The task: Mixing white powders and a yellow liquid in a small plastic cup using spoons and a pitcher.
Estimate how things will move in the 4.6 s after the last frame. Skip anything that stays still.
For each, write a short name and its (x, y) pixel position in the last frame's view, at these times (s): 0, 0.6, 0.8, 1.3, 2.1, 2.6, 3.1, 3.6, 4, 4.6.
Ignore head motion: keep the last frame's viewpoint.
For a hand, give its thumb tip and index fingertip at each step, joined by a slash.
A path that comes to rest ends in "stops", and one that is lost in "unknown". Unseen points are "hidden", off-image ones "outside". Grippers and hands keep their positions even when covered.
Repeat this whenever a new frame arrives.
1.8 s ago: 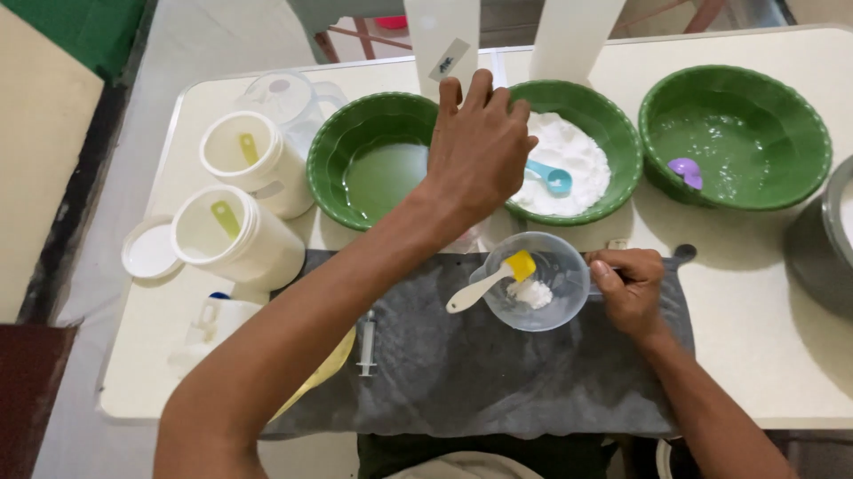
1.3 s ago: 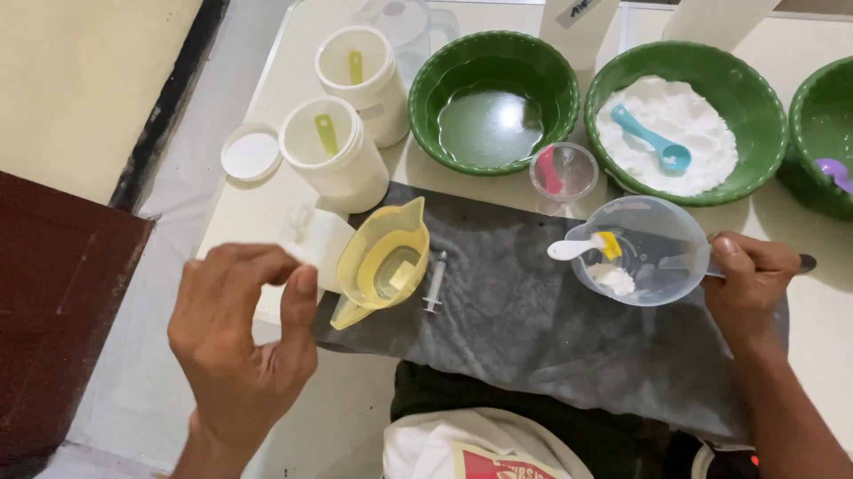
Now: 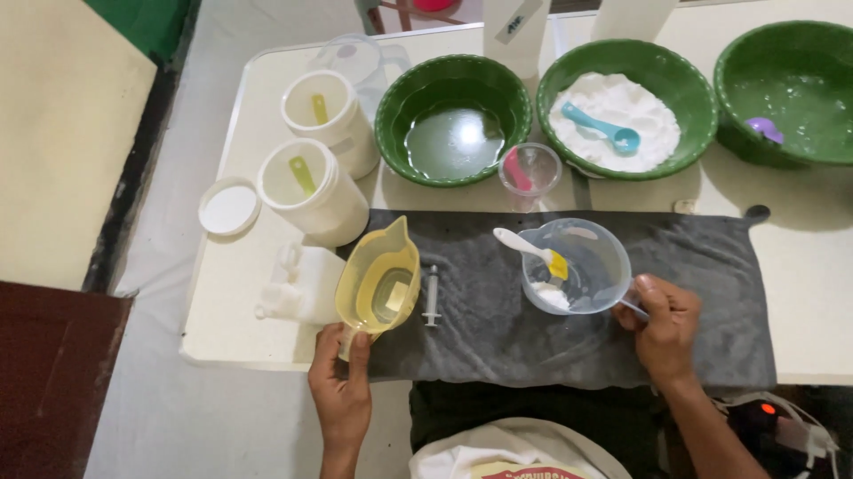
yellow plastic pitcher: (378, 281) (383, 291) (431, 304) (511, 288) (530, 265) (532, 267) (529, 269) (530, 269) (535, 271) (462, 279)
clear plastic measuring cup: (578, 267) (577, 269) (583, 274) (586, 273) (587, 273) (585, 274) (585, 274) (583, 274) (584, 272) (604, 257)
left hand: (361, 335)/(371, 333) (331, 339)/(359, 361) (362, 337)/(377, 370) (452, 307)/(428, 345) (482, 284)/(450, 323) (484, 291)/(452, 322) (480, 296)/(453, 324) (482, 296)/(449, 327) (486, 299)/(454, 330) (390, 315)/(413, 333)
right hand: (642, 279)/(628, 320) (623, 315)/(610, 311) (625, 329)/(618, 302) (619, 332)/(631, 299) (618, 330)/(625, 303) (617, 332)/(627, 303) (617, 333)/(625, 302) (616, 334)/(624, 303) (615, 332)/(623, 305) (644, 309)/(635, 303)

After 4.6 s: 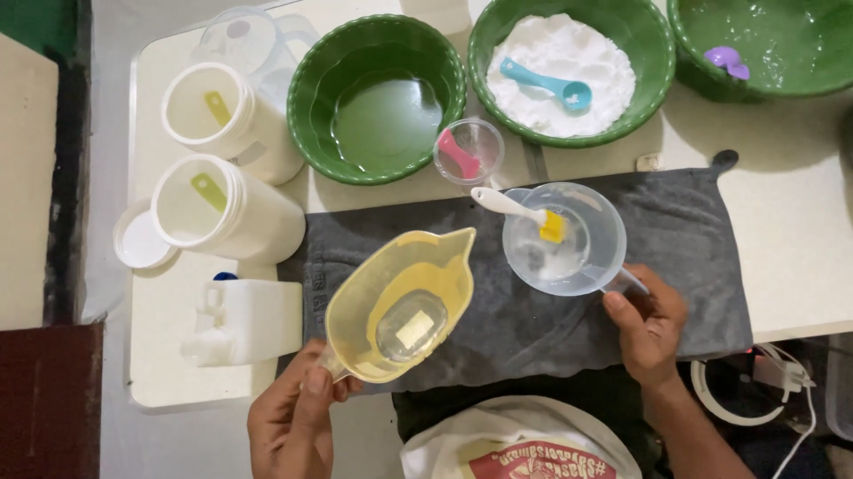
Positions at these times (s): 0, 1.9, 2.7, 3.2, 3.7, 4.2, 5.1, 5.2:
yellow plastic pitcher: (399, 309) (323, 314) stops
clear plastic measuring cup: (564, 238) (569, 237) (593, 234) (594, 235) (597, 234) (599, 225) stops
white and yellow spatula: (520, 212) (520, 212) (599, 209) (594, 213) (597, 187) (599, 202) (587, 198) (599, 208)
left hand: (320, 368)/(355, 375) (541, 397)/(508, 352) (585, 216)/(585, 195) (582, 214)/(586, 210) (580, 195)/(585, 192) (592, 203)/(593, 205) (575, 204)/(578, 200) (582, 209)/(587, 204)
right hand: (611, 293)/(601, 284) (606, 281)/(609, 273) (614, 288)/(639, 260) (628, 293)/(637, 266) (637, 288)/(644, 264) (633, 281)/(634, 261) (642, 282)/(646, 249) (642, 281)/(645, 251)

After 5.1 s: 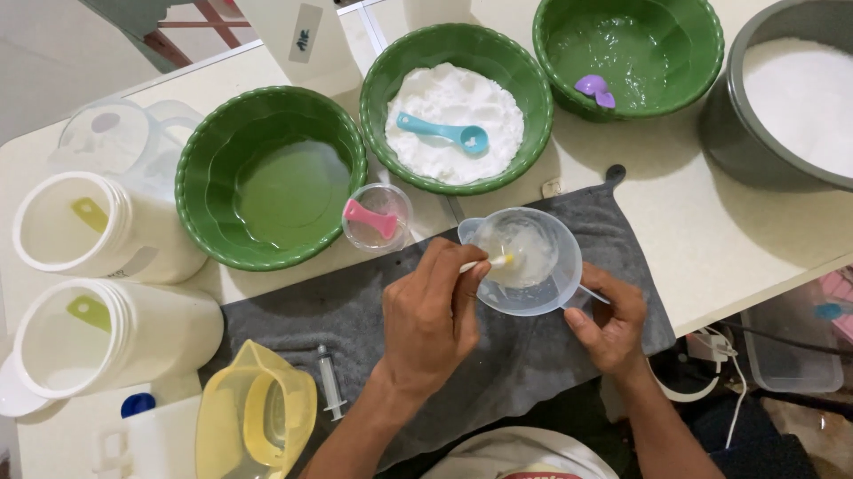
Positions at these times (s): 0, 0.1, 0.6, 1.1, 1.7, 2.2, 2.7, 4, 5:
white and yellow spatula: (490, 262) (504, 271) (497, 271) (490, 267) (503, 276) (496, 274) (485, 271) (481, 272) (478, 268)
left hand: (482, 267)/(484, 262) (490, 271)/(493, 264) (487, 271)/(489, 268) (485, 268)/(486, 266) (491, 273)/(493, 267) (485, 272)/(488, 266) (476, 269)/(484, 263) (466, 264)/(475, 258) (457, 260)/(466, 253)

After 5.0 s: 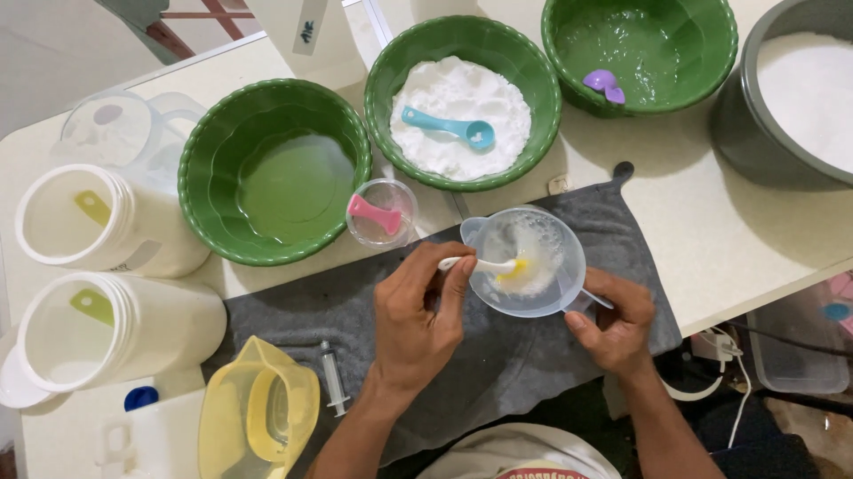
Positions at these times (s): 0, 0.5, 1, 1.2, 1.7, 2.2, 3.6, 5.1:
white and yellow spatula: (485, 265) (487, 266) (491, 265) (485, 257) (476, 255) (483, 246) (486, 266) (480, 262)

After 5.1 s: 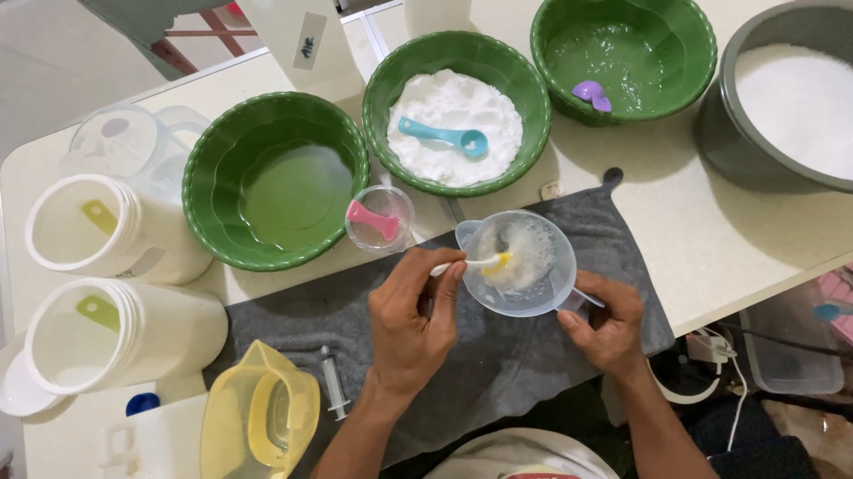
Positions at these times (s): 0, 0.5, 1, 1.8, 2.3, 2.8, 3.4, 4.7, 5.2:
white and yellow spatula: (475, 263) (481, 259) (486, 251) (486, 255) (496, 263) (493, 268) (486, 250) (490, 255) (490, 255)

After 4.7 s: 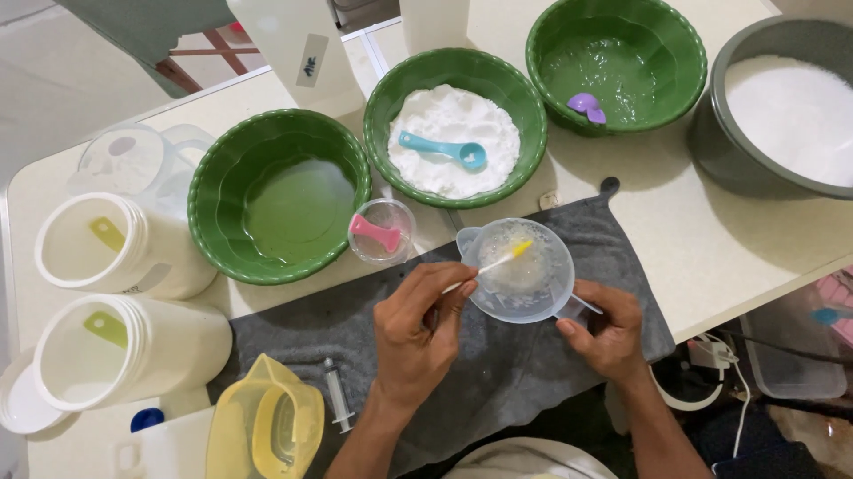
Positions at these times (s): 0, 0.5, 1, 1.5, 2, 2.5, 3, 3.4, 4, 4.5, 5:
white and yellow spatula: (490, 266) (490, 267) (495, 270) (493, 280) (499, 262) (507, 286) (498, 278) (499, 262) (508, 281) (520, 285) (495, 283)
left hand: (473, 287)/(474, 278) (472, 287)/(473, 275) (468, 287)/(470, 274) (465, 283)/(472, 276) (477, 290)/(480, 278) (486, 296)/(488, 284) (484, 293)/(485, 286) (495, 286)/(495, 274) (497, 281)/(498, 276) (519, 299)/(516, 288) (500, 287)/(502, 285)

